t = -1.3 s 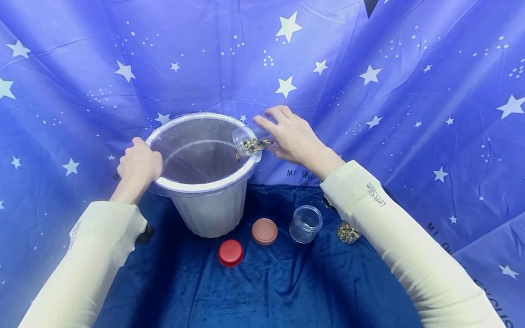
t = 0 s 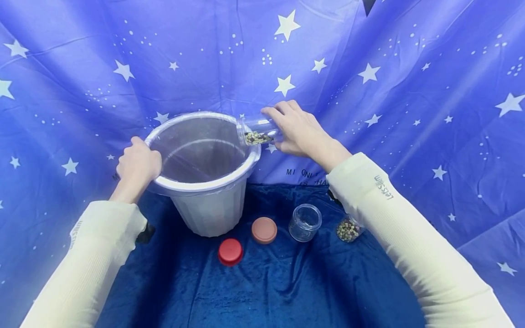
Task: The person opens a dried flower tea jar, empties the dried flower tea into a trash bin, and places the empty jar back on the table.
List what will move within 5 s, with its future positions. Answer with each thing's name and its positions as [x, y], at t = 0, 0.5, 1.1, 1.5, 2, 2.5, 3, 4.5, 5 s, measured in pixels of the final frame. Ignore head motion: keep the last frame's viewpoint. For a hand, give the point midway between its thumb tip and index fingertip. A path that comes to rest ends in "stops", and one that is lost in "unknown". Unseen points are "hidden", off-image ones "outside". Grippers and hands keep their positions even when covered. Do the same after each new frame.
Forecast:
tall clear plastic jar without lid: [260, 131] [252, 136] [249, 137] [248, 138] [249, 137] [252, 137] [249, 136] [240, 143] [233, 152]
right hand: [276, 126] [271, 124] [266, 123] [266, 124] [268, 126] [270, 128] [267, 122] [249, 127] [239, 139]

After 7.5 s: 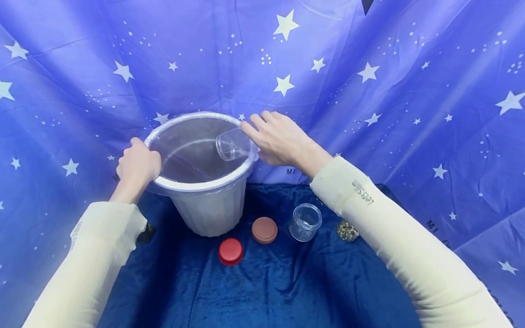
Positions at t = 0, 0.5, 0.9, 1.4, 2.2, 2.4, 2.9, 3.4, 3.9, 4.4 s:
tall clear plastic jar without lid: [236, 144] [242, 130] [257, 126] [277, 115] [299, 123] [300, 131] [304, 151] [300, 170] [292, 188] [289, 204]
right hand: [258, 137] [258, 129] [268, 129] [289, 121] [307, 130] [308, 137] [310, 155] [306, 173] [299, 189] [293, 206]

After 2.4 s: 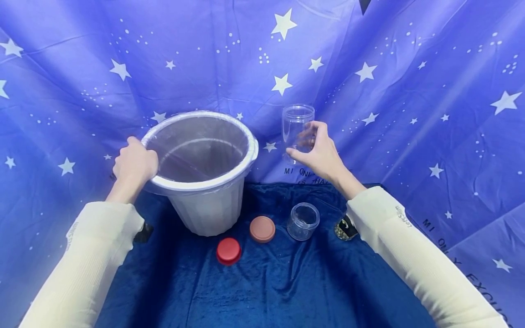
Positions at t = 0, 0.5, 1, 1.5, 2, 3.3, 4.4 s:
tall clear plastic jar without lid: [298, 130] [302, 150] [298, 169] [290, 187] [287, 204] [277, 230] [278, 237]
right hand: [306, 137] [307, 155] [304, 173] [297, 188] [291, 206] [283, 231] [284, 239]

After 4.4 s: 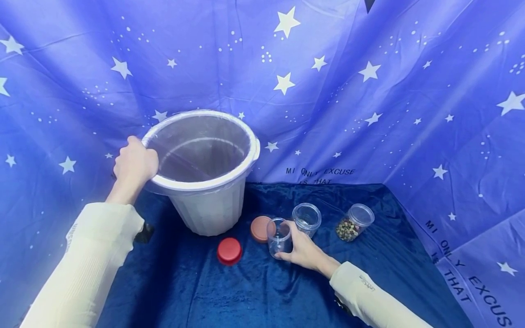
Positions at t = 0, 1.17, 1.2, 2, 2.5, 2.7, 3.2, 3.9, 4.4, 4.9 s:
right hand: [285, 240] [290, 247] [290, 247] [294, 253] [305, 254] [311, 254] [321, 248] [330, 235] [333, 225] [344, 209]

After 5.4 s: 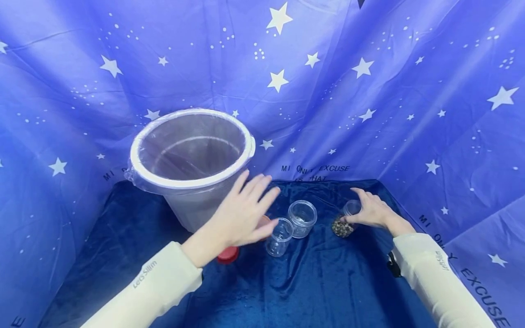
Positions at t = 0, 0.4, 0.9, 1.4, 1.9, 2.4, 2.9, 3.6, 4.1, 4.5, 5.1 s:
clear-lidded jar of dried flower tea: [349, 219] [349, 219] [349, 218] [344, 216] [340, 216] [343, 214] [347, 207] [340, 193] [324, 194] [311, 195] [295, 207]
left hand: [283, 204] [289, 222] [285, 220] [281, 217] [276, 218] [271, 220] [267, 210] [278, 212] [282, 208] [289, 205] [290, 207]
right hand: [353, 203] [357, 203] [360, 215] [350, 216] [348, 221] [349, 221] [354, 214] [348, 202] [335, 199] [321, 199] [304, 210]

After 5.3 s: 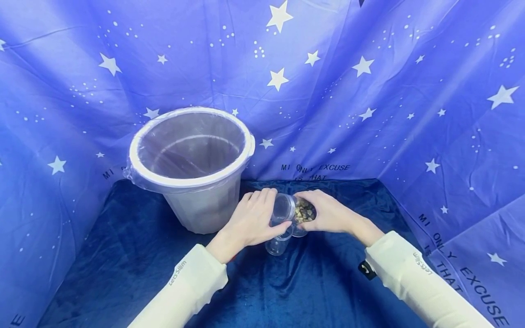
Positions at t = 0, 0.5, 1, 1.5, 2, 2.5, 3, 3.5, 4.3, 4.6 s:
clear-lidded jar of dried flower tea: [292, 210] [289, 215] [287, 218] [286, 222] [285, 225] [286, 225] [285, 223] [284, 215] [290, 214] [292, 216]
right hand: [302, 212] [299, 219] [296, 224] [290, 228] [287, 231] [288, 231] [289, 231] [290, 222] [299, 217] [300, 219]

